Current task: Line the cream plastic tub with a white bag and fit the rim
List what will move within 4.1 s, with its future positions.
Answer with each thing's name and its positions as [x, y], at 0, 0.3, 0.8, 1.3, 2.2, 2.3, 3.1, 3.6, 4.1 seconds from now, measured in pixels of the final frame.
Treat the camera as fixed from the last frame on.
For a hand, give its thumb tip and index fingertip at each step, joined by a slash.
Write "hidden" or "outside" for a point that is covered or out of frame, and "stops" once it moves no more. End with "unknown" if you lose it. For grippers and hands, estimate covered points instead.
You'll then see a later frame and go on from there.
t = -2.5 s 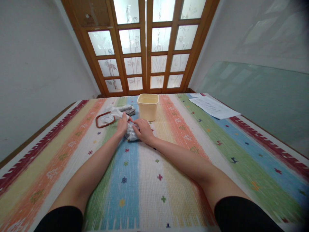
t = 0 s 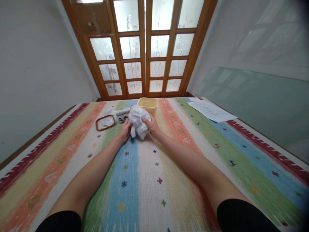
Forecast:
knotted white plastic bag: [139, 122] [139, 120] [137, 120] [132, 119] [134, 118] [135, 117] [171, 112] [189, 110] [188, 107]
left hand: [132, 121]/[134, 117] [134, 124]/[134, 120] [135, 123]/[137, 122] [136, 122]/[137, 118] [129, 119]/[137, 116] [129, 119]/[137, 117] [139, 124]/[143, 124] [141, 125]/[144, 125] [142, 126]/[144, 125]
right hand: [142, 118]/[142, 113] [145, 115]/[143, 112] [140, 121]/[144, 110] [137, 127]/[138, 114] [139, 120]/[140, 114] [140, 118]/[142, 113] unknown

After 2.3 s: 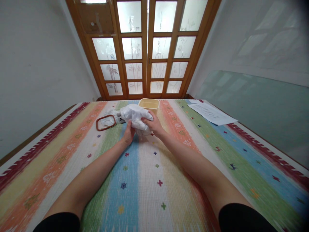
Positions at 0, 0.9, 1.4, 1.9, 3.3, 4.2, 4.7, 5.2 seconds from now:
knotted white plastic bag: [137, 118] [173, 114] [191, 112] stops
cream plastic tub: [150, 108] [150, 108] [150, 108] [150, 108] [145, 113] [149, 112] stops
folded gray cloth: [121, 119] [121, 119] [121, 119] [121, 119] [121, 119] [128, 117] [132, 122] [132, 124]
left hand: [130, 120]/[138, 117] [140, 125]/[144, 125] [142, 126]/[145, 126] [143, 127]/[145, 126] [141, 128]/[138, 117] [124, 120]/[123, 116] [126, 118]/[125, 121] [132, 124]/[131, 122]

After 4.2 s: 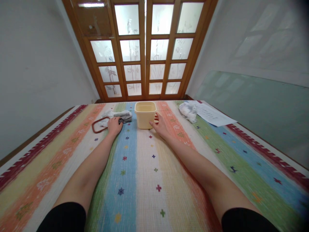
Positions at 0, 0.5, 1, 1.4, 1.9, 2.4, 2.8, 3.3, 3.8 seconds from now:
folded gray cloth: [125, 119] [129, 125] [130, 126] [130, 125] [127, 125] [124, 124] [119, 123] [128, 121] [128, 124]
white plastic liner bag: [113, 115] [115, 119] [111, 121] [111, 121] [111, 121] [111, 121] [111, 121] [111, 121] [101, 122]
left hand: [122, 123]/[121, 118] [124, 121]/[123, 123] [130, 126]/[129, 124] [128, 125]/[129, 124] [124, 121]/[123, 121] [120, 124]/[116, 120] [115, 122]/[112, 120] [123, 120]/[121, 116] [114, 123]/[111, 117]

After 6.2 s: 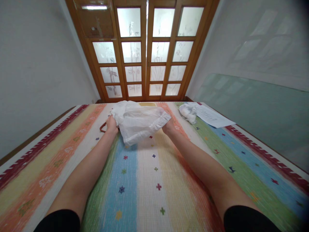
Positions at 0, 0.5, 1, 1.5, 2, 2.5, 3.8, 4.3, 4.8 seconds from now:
white plastic liner bag: [139, 122] [152, 127] [159, 127] [155, 129] [148, 133] [146, 135] [147, 135] [158, 108] [163, 94]
left hand: [116, 112]/[118, 114] [122, 113]/[122, 115] [136, 129]/[139, 126] [123, 121]/[127, 121] [126, 114]/[123, 114] [123, 141]/[130, 136] [128, 138]/[130, 138] [126, 111]/[128, 103] unknown
right hand: [162, 110]/[156, 111] [176, 104]/[166, 107] [178, 103]/[175, 105] [191, 102]/[192, 102] [137, 138]/[138, 122] [162, 140]/[156, 131] [162, 135]/[160, 134] [179, 114]/[179, 112] [166, 95]/[166, 95]

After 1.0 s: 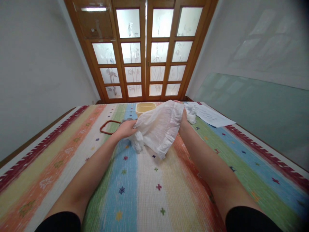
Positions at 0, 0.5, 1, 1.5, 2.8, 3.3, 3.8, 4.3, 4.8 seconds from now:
cream plastic tub: [145, 109] [145, 109] [145, 109] [145, 109] [145, 109] [145, 109] [145, 109] [145, 109] [148, 119]
white plastic liner bag: [157, 128] [153, 129] [141, 134] [145, 135] [146, 135] [154, 109] [160, 96] [149, 99] [148, 106]
left hand: [136, 129]/[139, 127] [123, 121]/[127, 121] [125, 115]/[122, 114] [123, 141]/[130, 137] [128, 139]/[130, 139] [125, 112]/[127, 103] unknown
right hand: [177, 103]/[174, 105] [190, 102]/[191, 102] [137, 139]/[137, 122] [162, 140]/[156, 131] [162, 135]/[160, 135] [179, 114]/[179, 112] [166, 95]/[165, 95] [153, 102]/[152, 99] [152, 103]/[148, 103]

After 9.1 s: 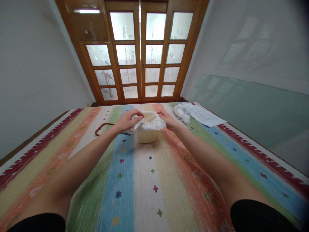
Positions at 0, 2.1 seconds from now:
left hand: [142, 117]/[144, 118] [140, 138]/[136, 118]
right hand: [155, 116]/[155, 115] [137, 131]/[135, 133]

